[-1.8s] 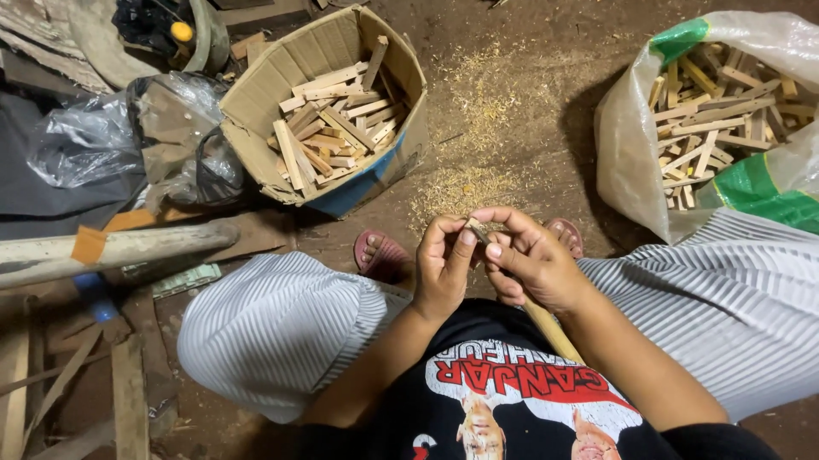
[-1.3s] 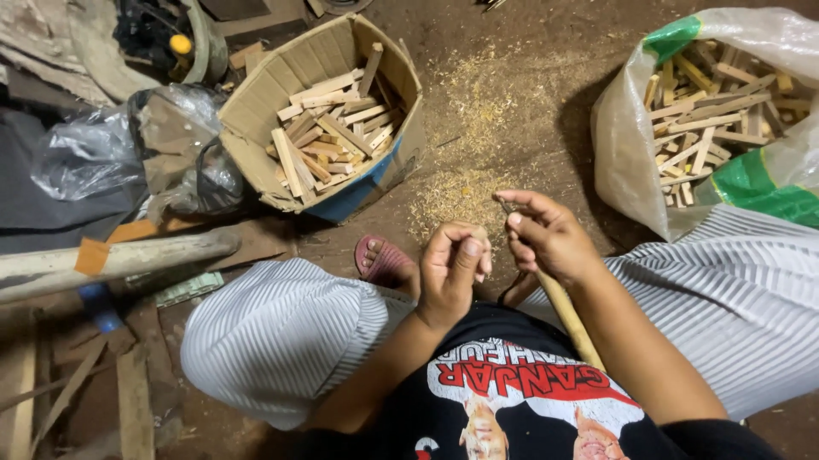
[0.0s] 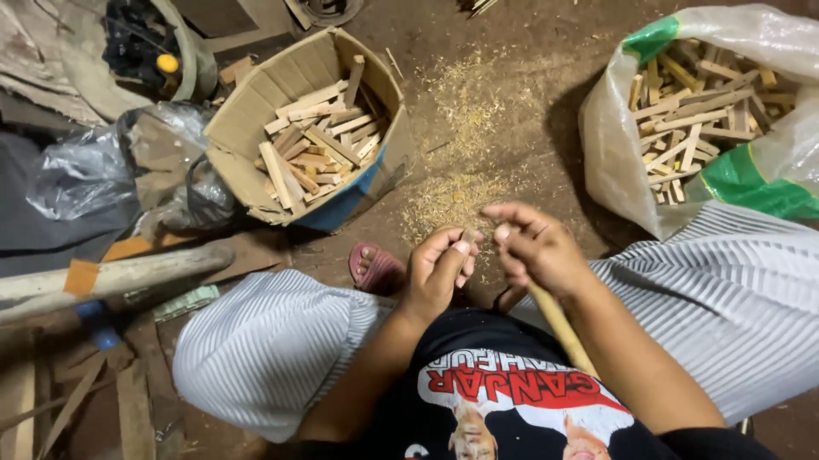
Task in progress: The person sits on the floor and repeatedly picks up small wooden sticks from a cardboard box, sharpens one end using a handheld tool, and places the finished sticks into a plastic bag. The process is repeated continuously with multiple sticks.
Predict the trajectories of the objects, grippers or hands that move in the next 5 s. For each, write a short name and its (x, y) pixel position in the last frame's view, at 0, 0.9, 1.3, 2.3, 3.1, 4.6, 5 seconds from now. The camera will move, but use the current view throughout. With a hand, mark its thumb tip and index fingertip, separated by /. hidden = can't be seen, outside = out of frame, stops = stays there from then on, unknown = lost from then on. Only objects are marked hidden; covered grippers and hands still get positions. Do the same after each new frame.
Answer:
knife with long wooden handle: (548, 307) (725, 273) (681, 307) (530, 325) (551, 312) (527, 328) (536, 320)
left hand: (465, 240)/(479, 243) (347, 166)/(337, 147) (324, 140)/(329, 146) (456, 252)/(445, 233) (444, 250)/(445, 239) (448, 247)/(448, 243) (441, 245)/(453, 241)
right hand: (502, 238)/(489, 216) (705, 188)/(705, 131) (653, 219)/(641, 165) (474, 260)/(464, 225) (507, 237)/(494, 213) (472, 265)/(456, 236) (490, 254)/(474, 223)

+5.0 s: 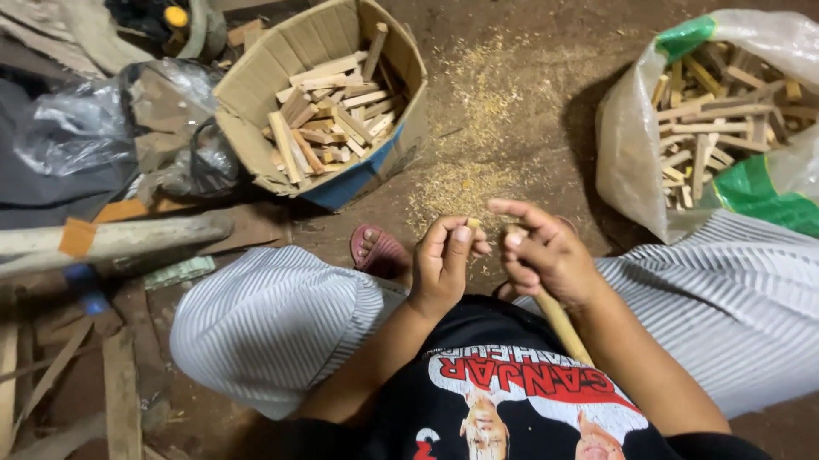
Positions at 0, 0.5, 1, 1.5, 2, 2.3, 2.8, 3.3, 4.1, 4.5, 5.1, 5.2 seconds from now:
knife with long wooden handle: (552, 310) (556, 302) (564, 297) (563, 316) (552, 312) (567, 308) (546, 319) (570, 304) (551, 317) (545, 324) (583, 301) (571, 307)
short yellowish wooden stick: (471, 231) (460, 247) (482, 236) (476, 232) (477, 241) (482, 232) (474, 232) (475, 230) (470, 234) (472, 233) (472, 247) (477, 231)
left hand: (462, 228)/(473, 225) (441, 227)/(475, 247) (445, 222)/(474, 209) (490, 242)/(482, 219) (491, 239)/(479, 225) (492, 243)/(488, 233) (474, 235)/(473, 232) (466, 233)/(479, 230) (471, 231)/(479, 243) (460, 233)/(481, 233) (458, 240)/(485, 262) (473, 236)/(479, 258)
right hand: (510, 241)/(495, 208) (518, 229)/(508, 203) (515, 232)/(509, 214) (516, 239)/(507, 210) (504, 242)/(489, 219) (530, 233)/(518, 204) (498, 255)/(483, 225) (536, 230)/(526, 196) (502, 247)/(485, 222) (494, 258)/(481, 225) (546, 216)/(536, 190) (522, 230)/(515, 198)

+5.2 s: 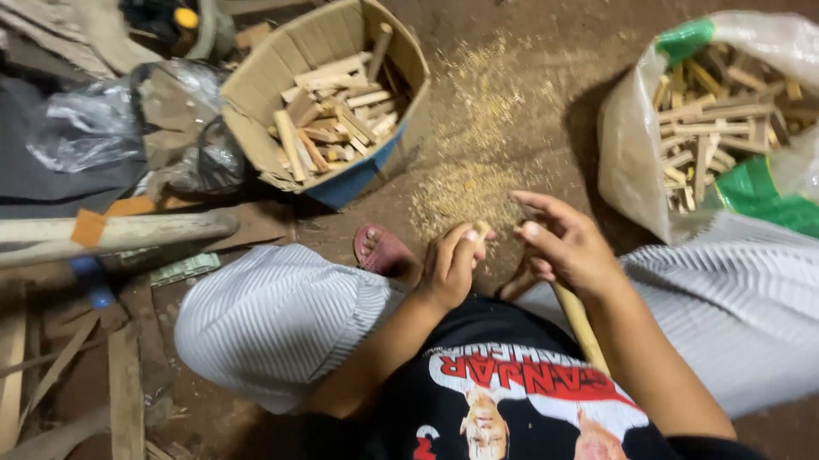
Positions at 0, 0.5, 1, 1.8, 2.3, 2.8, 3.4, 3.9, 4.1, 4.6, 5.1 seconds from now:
knife with long wooden handle: (571, 305) (780, 285) (812, 280) (548, 316) (544, 319) (554, 315) (548, 320) (568, 326) (549, 328) (545, 322) (543, 328)
short yellowish wooden stick: (480, 233) (660, 183) (682, 128) stops
short brownish wooden stick: (379, 51) (379, 51) (371, 56) (468, 227) (469, 234) (483, 249) (476, 249) (468, 233) stops
left hand: (474, 233)/(480, 256) (589, 191)/(598, 183) (382, 74)/(366, 60) (469, 243)/(463, 209) (474, 249)/(469, 228) (487, 258)/(477, 227) (476, 256)/(476, 243) (464, 233)/(476, 231) (474, 239)/(479, 232) (472, 240)/(478, 241) (465, 235)/(481, 239)
right hand: (523, 228)/(516, 197) (778, 153)/(804, 119) outside (495, 245)/(486, 206) (490, 245)/(478, 216) (506, 247)/(490, 222) (496, 251)/(485, 224) (525, 254)/(505, 221) (498, 260)/(484, 221) (496, 254)/(483, 232) (493, 262)/(480, 226)

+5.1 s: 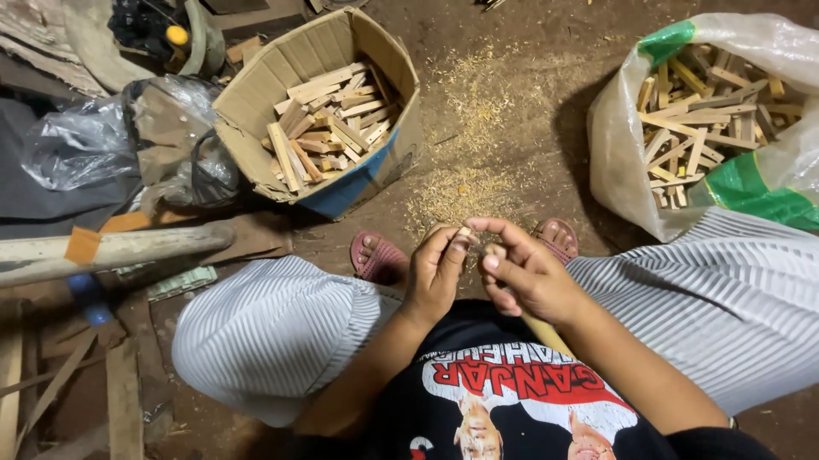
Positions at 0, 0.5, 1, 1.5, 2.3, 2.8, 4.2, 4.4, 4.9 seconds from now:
knife with long wooden handle: (540, 327) (544, 323) (538, 325) (546, 306) (560, 316) (550, 316) (572, 317) (542, 326) (558, 309)
short brownish wooden stick: (463, 240) (464, 238) (465, 243) (435, 259) (481, 237) (477, 239) (468, 257) (470, 239) (477, 251)
left hand: (459, 238)/(475, 242) (463, 242)/(473, 246) (452, 240)/(466, 240) (392, 219)/(424, 250) (488, 249)/(480, 222) (478, 247)/(472, 231) (459, 237)/(475, 236) (465, 238)/(477, 234) (480, 252)/(485, 247)
right hand: (488, 263)/(474, 228) (490, 258)/(475, 233) (486, 262)/(473, 230) (503, 239)/(488, 223) (510, 242)/(500, 214) (500, 248)/(487, 223) (533, 238)/(525, 203) (494, 261)/(481, 226) (511, 233)/(498, 211)

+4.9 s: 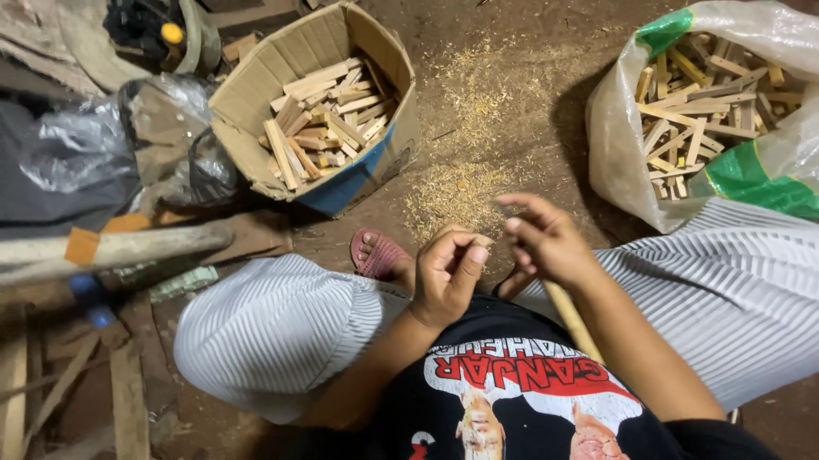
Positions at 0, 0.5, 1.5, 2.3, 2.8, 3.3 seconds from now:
knife with long wooden handle: (561, 300) (546, 315) (570, 297) (806, 229) (811, 256) (658, 292)
left hand: (481, 244)/(487, 239) (460, 233)/(470, 232) (476, 222)/(490, 252) (473, 35)/(468, 16) (383, 129)/(372, 130) (330, 93)/(313, 73)
right hand: (512, 225)/(499, 203) (492, 253)/(476, 224) (527, 224)/(512, 198) outside outside (663, 188)/(647, 155)

